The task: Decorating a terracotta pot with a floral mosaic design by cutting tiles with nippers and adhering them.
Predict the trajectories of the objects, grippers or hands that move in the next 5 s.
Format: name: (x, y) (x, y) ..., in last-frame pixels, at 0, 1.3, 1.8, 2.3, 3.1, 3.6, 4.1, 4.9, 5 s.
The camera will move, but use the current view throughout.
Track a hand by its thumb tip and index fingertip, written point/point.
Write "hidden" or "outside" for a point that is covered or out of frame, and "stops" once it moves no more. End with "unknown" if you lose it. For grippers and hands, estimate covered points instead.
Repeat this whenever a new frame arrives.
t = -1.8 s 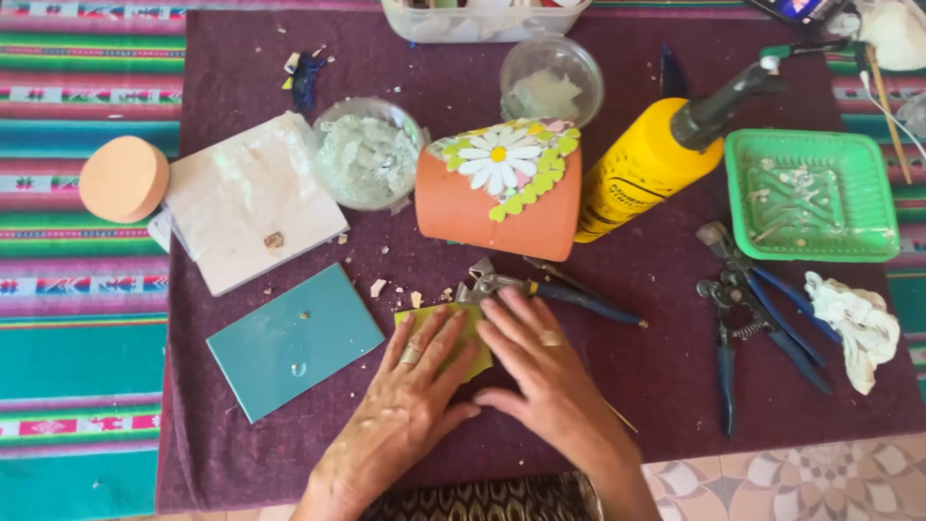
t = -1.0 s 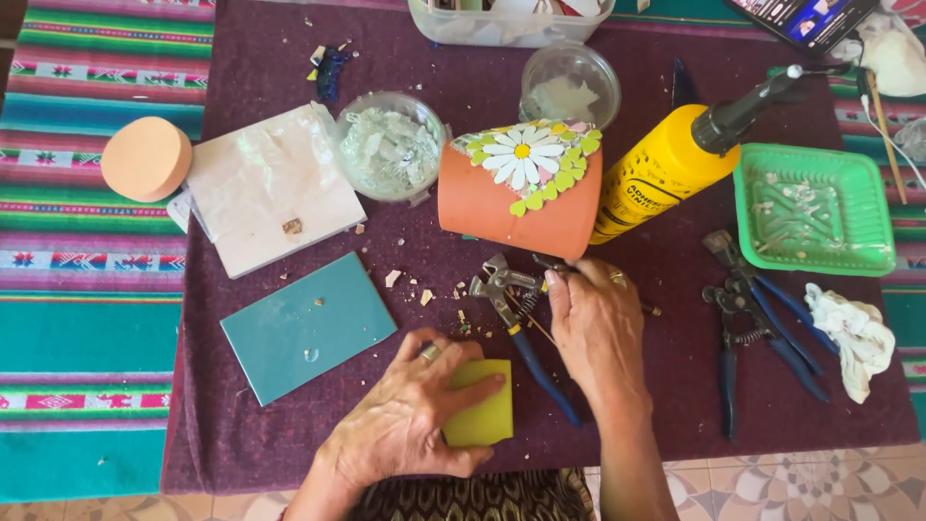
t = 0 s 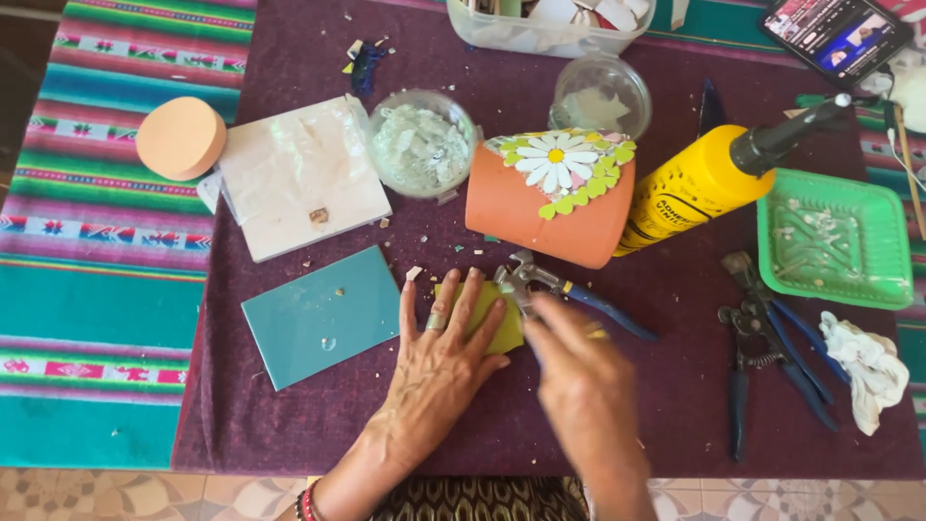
lime green tile: (480, 318) (476, 311) (474, 308) (475, 309) (468, 313) (465, 313) (462, 315) (466, 309) (467, 309)
pen-style glass cutter: (557, 321) (573, 338) (539, 329) (531, 323) (509, 303) (506, 306) (500, 307) (501, 330) (508, 332)
left hand: (505, 357)/(502, 297) (484, 347)/(477, 329) (461, 360)/(485, 337) (473, 353)/(465, 331) (447, 355)/(463, 335) (453, 359)/(457, 362) (445, 365)/(457, 364) stops
right hand: (558, 347)/(525, 321) (520, 304)/(508, 292) (502, 313)/(502, 298) (514, 294)/(493, 298) (494, 286)/(494, 316) (484, 284)/(483, 312) (477, 283)/(478, 314) (475, 302)/(477, 334) (485, 307)/(483, 338)

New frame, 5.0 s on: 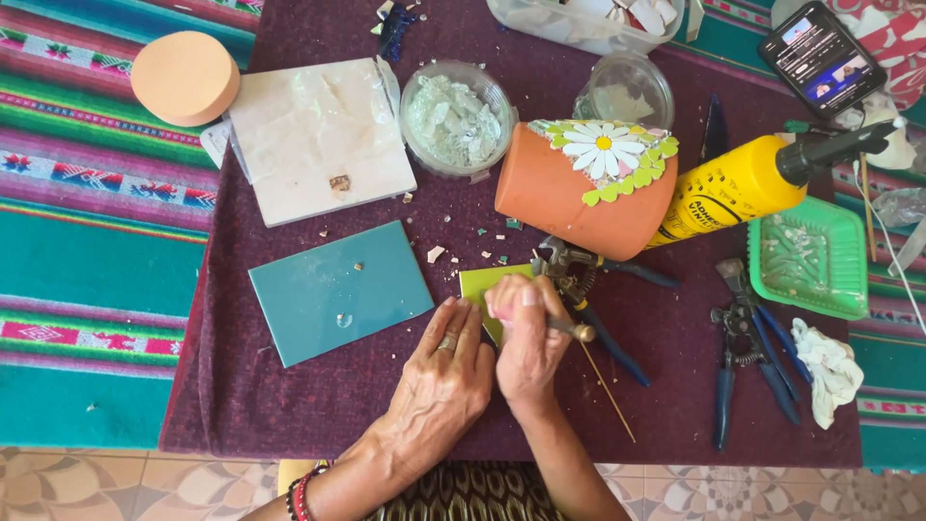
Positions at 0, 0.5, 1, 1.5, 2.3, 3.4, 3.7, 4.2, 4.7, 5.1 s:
pen-style glass cutter: (547, 320) (547, 344) (550, 356) (554, 371) (551, 287) (550, 277) (544, 283) (543, 280) (555, 299) (569, 345)
right hand: (524, 293)/(517, 324) (531, 309)/(522, 342) (531, 328)/(521, 356) (529, 342)/(524, 375) (549, 264)/(539, 300) (549, 260)/(536, 293) (536, 265)/(532, 300) (538, 257)/(530, 291) (547, 273)/(543, 311) (551, 313)/(543, 347)

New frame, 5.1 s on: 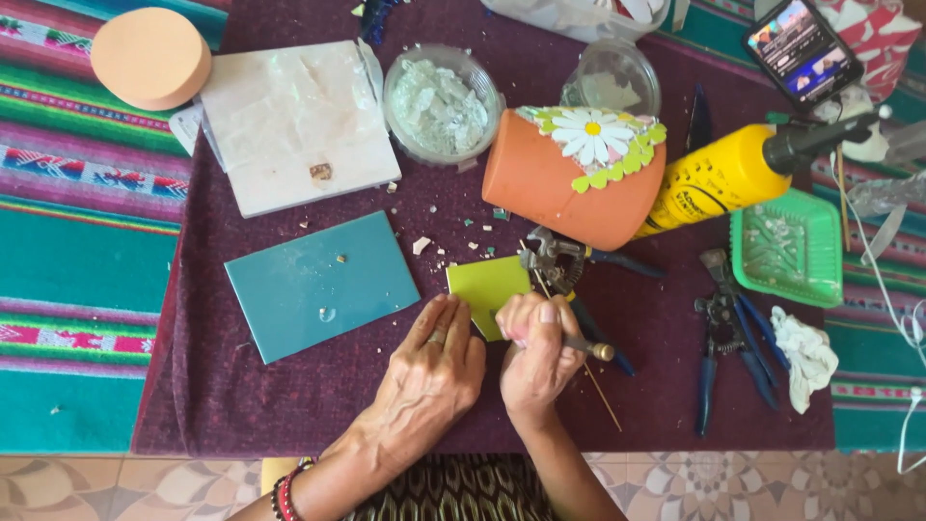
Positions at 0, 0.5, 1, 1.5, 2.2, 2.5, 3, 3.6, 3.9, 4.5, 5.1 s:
pen-style glass cutter: (561, 340) (567, 375) (579, 376) (510, 297) (467, 285) (475, 254) (477, 231) (453, 221) stops
blue-handled flat-jaw pliers: (739, 301) (739, 301) (739, 301) (739, 301) (739, 301) (739, 301) (739, 301) (739, 301) (739, 301) (753, 322) (720, 315)
left hand: (454, 342)/(464, 341) (464, 341)/(465, 350) (492, 333)/(501, 306) (445, 301)/(478, 276) (390, 280)/(453, 231) (458, 291)/(466, 262) (456, 310)/(503, 281) (548, 350)/(547, 309) (575, 356)/(615, 331) (778, 319)/(757, 321) (732, 331)/(716, 329)
right hand: (542, 307)/(533, 342) (554, 345)/(546, 376) (569, 348)/(559, 380) (589, 325)/(612, 295) (507, 320)/(516, 296) (509, 320)/(511, 306) (530, 287)/(524, 236) (521, 317)/(540, 282) (591, 345)/(625, 306) (770, 358)/(754, 352) (730, 351)/(733, 344)

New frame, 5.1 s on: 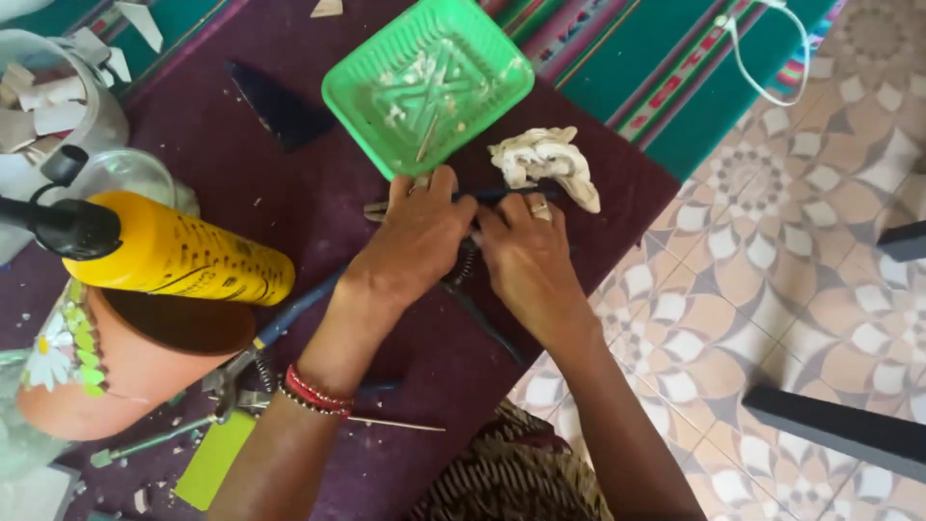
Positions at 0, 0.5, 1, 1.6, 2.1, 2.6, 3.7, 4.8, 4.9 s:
lime green tile: (217, 460) (217, 460) (217, 460) (217, 460) (222, 471) (201, 486) outside outside outside
blue-handled flat-jaw pliers: (456, 203) (459, 198) (353, 403) (191, 477) (175, 479) (150, 498) (167, 493) (177, 477) (178, 476)
left hand: (465, 215)/(459, 224) (449, 229)/(467, 235) (270, 397)/(308, 331) (208, 490)/(137, 498) (272, 466)/(186, 476) (257, 496)/(177, 471) outside outside outside
right hand: (480, 233)/(480, 220) (468, 242)/(486, 192) (392, 391)/(349, 370) outside/(235, 516) outside outside outside/(139, 495) (207, 501)/(133, 480) (207, 501)/(137, 476)

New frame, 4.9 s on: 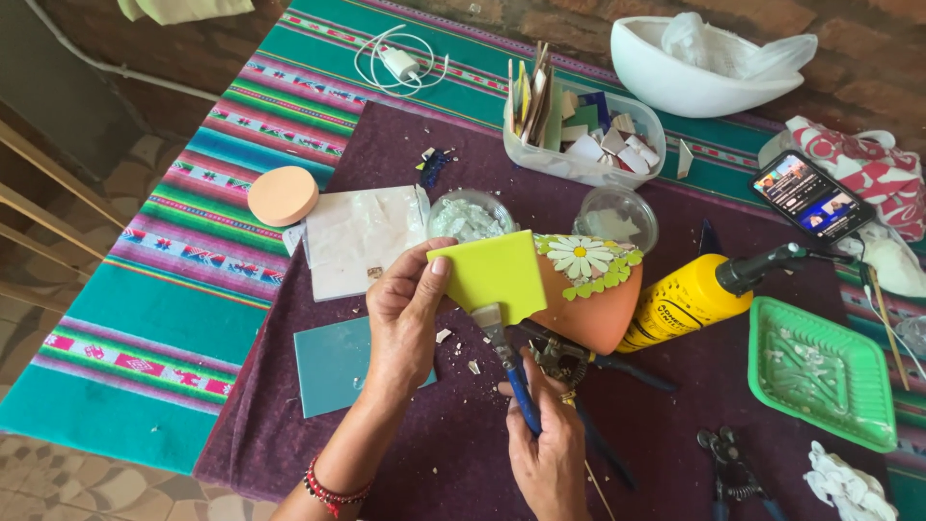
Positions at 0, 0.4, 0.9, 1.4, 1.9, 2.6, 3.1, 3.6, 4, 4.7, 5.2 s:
lime green tile: (489, 276) (486, 281) (489, 283) (489, 282) (454, 278) (466, 336) stops
narrow lime green tile strip: hidden hidden hidden hidden hidden (439, 302) (421, 248) (428, 253) (433, 257) (437, 262) (440, 262)
blue-handled flat-jaw pliers: (509, 369) (506, 371) (502, 381) (501, 378) (501, 392) (484, 346) (504, 333) (490, 336) (483, 337) stops
left hand: (440, 262)/(454, 248) (452, 275)/(475, 264) (468, 287)/(484, 284) (465, 285)/(483, 277) (448, 282)/(449, 276) (433, 294)/(454, 275) (397, 235)/(428, 222) (411, 245)/(440, 229) (421, 255)/(451, 241) stops
right hand: (516, 404)/(523, 351) (507, 407)/(512, 385) (479, 423)/(496, 412) (484, 422)/(495, 412) (519, 449)/(508, 394) (493, 400)/(465, 389) (526, 390)/(518, 335) (513, 387)/(506, 323) (500, 389)/(491, 335) (487, 385)/(484, 382) (487, 387)/(485, 387)

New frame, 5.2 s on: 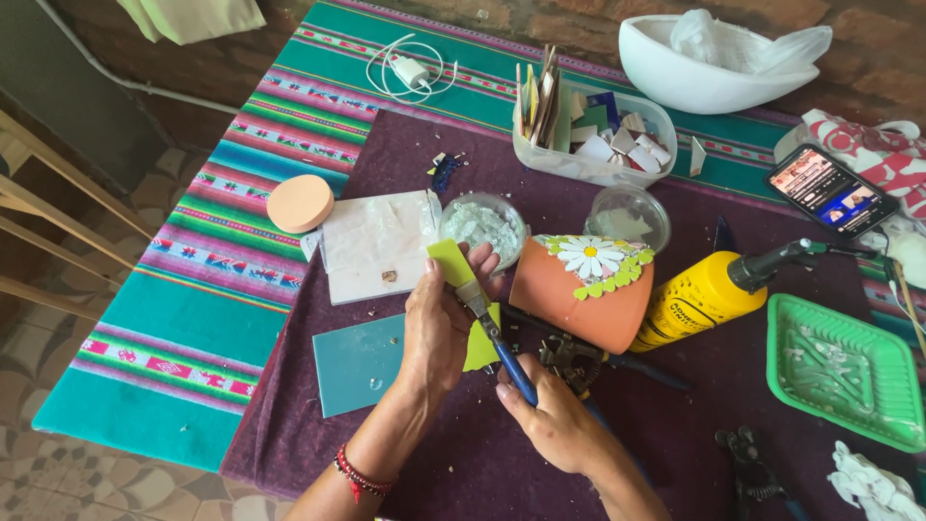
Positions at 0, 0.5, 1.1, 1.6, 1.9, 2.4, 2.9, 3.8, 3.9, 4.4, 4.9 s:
narrow lime green tile strip: (453, 265) (434, 266) (444, 261) (411, 253) (433, 258) (469, 268) (471, 270) (471, 275) (471, 274) (472, 274) (413, 258)
blue-handled flat-jaw pliers: (499, 343) (502, 350) (516, 322) (495, 329) (493, 351) (494, 351) (494, 351) (491, 364) (491, 363) (494, 364) (512, 336)
left hand: (429, 261)/(467, 247) (426, 261)/(432, 254) (433, 256)/(422, 274) (390, 241)/(397, 245) (419, 243)/(421, 236) (460, 255)/(473, 256) (463, 255)/(470, 257) (450, 267)/(482, 265) (449, 267)/(482, 264) (452, 266)/(488, 265) (405, 251)/(415, 246)
right hand: (501, 388)/(500, 388) (536, 403)/(502, 365) (533, 376)/(512, 323) (520, 382)/(515, 323) (508, 405)/(512, 339) (506, 409)/(512, 336) (505, 415)/(503, 343) (482, 401)/(478, 392) (481, 400)/(478, 394) (484, 409)/(482, 402) (512, 378)/(506, 338)

